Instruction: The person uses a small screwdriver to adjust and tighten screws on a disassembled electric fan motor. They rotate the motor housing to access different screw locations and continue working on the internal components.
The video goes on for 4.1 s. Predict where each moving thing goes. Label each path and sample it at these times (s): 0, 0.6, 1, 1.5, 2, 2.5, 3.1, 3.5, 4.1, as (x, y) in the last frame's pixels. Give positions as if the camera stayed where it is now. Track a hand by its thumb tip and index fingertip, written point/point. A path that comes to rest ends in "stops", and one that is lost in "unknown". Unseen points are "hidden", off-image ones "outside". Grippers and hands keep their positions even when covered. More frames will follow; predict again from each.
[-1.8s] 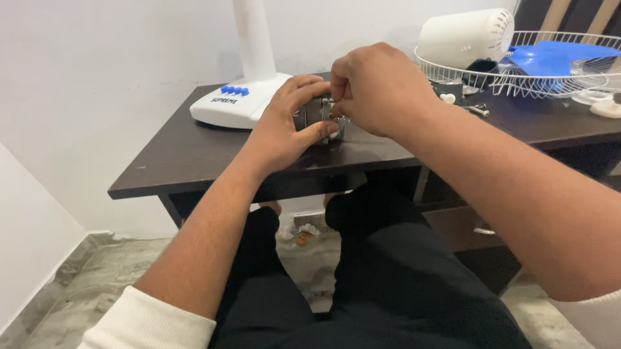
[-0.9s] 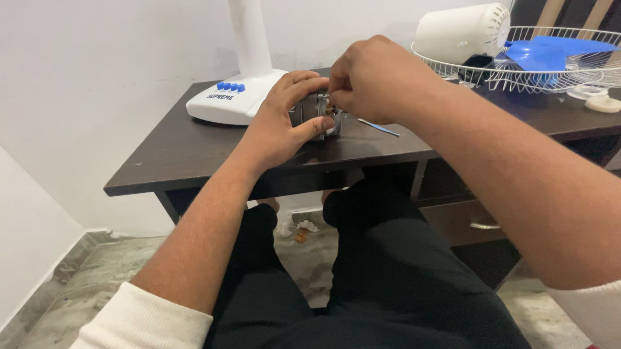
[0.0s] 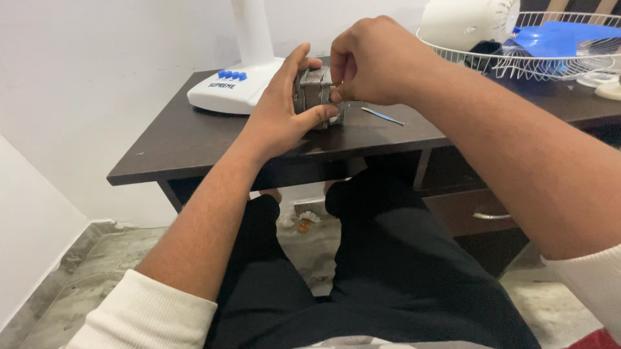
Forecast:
grey metal fan motor: (318, 96) (318, 98) (320, 99) (320, 98) (318, 101) (322, 101) (388, 72) stops
left hand: (339, 117)/(305, 46) (339, 117)/(309, 50) (339, 118)/(311, 51) (337, 117)/(311, 53) (338, 116)/(313, 54) (336, 116)/(313, 56) (329, 120)/(292, 67) (204, 99)/(189, 108) (213, 104)/(214, 118)
right hand: (339, 97)/(345, 83) (347, 97)/(350, 81) (341, 85)/(343, 76) (342, 93)/(347, 79) (344, 98)/(349, 82) (429, 70)/(426, 61) (476, 89)/(483, 83) (543, 65)/(547, 68) (466, 119)/(482, 77)

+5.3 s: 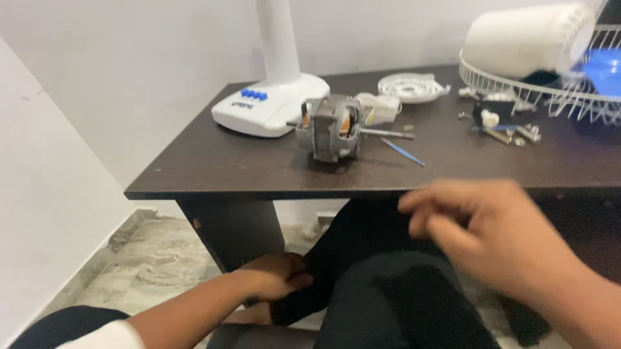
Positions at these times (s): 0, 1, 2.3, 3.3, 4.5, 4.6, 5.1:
grey metal fan motor: (330, 128) (330, 128) (330, 128) (294, 94) (271, 104) stops
small blue screwdriver: (404, 152) (404, 152) (382, 159) (351, 82) (380, 82) (386, 73) (241, 87)
left hand: (305, 277)/(300, 273) (255, 229)/(238, 252) (267, 332)/(291, 256) (321, 90)/(286, 82) (297, 109)/(284, 77) (295, 112)/(281, 82) (310, 129)/(280, 71)
right hand: (435, 223)/(414, 208) (362, 173)/(374, 132) (408, 161)/(408, 152) (372, 84)/(373, 97) (406, 89)/(402, 103) (412, 92)/(410, 100) (308, 87)/(307, 107)

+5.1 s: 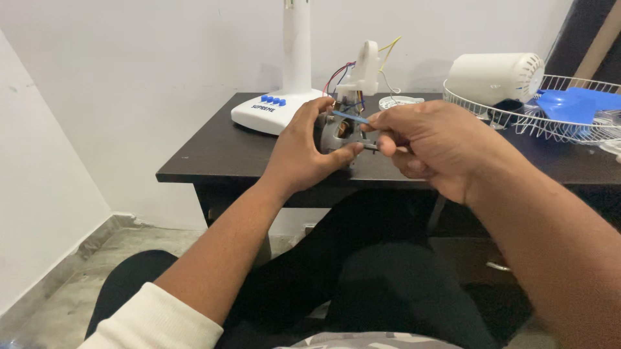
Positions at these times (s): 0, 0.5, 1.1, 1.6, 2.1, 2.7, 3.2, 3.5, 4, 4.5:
small blue screwdriver: (353, 117) (358, 128) (359, 131) (358, 130) (353, 126) (364, 117) (368, 114) (372, 114) (374, 113) (378, 114)
left hand: (361, 153)/(331, 101) (362, 159)/(335, 108) (366, 161)/(335, 109) (368, 162)/(333, 108) (362, 157)/(331, 107) (369, 152)/(319, 104) (361, 151)/(321, 96) (362, 150)/(329, 93) stops
right hand: (379, 118)/(375, 135) (377, 129)/(372, 145) (379, 128)/(373, 147) (379, 127)/(373, 146) (371, 141)/(377, 135) (378, 112)/(373, 129) (389, 111)/(385, 117) (386, 107)/(386, 117) (384, 119)/(373, 109) (385, 110)/(386, 116)

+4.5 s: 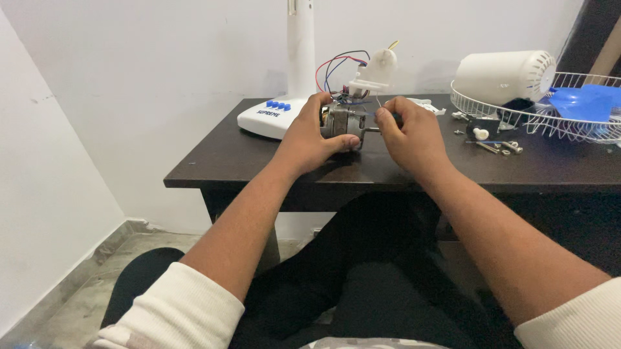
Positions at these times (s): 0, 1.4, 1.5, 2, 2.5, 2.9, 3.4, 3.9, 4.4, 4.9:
right hand: (380, 111)/(383, 117) (382, 115)/(377, 130) (382, 117)/(377, 129) (385, 122)/(376, 118) (387, 120)/(383, 115) (382, 121)/(382, 118) (383, 116)/(385, 119) (385, 122)/(379, 118) stops

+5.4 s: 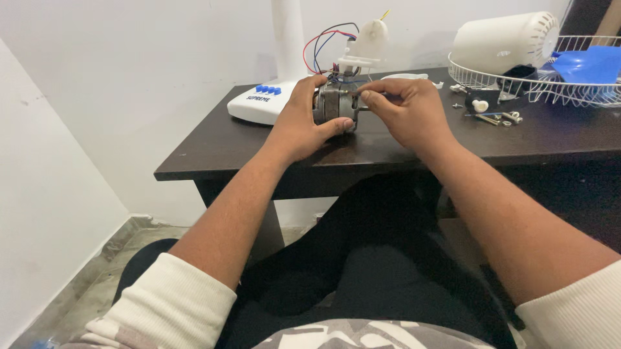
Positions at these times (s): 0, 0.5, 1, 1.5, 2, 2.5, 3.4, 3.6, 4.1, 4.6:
right hand: (369, 97)/(363, 94) (374, 90)/(378, 102) (372, 84)/(371, 101) (374, 94)/(368, 94) (372, 92)/(375, 97) (372, 89)/(366, 94) (372, 91)/(368, 91) (373, 92)/(374, 93) (374, 88)/(369, 95) (374, 83)/(369, 98)

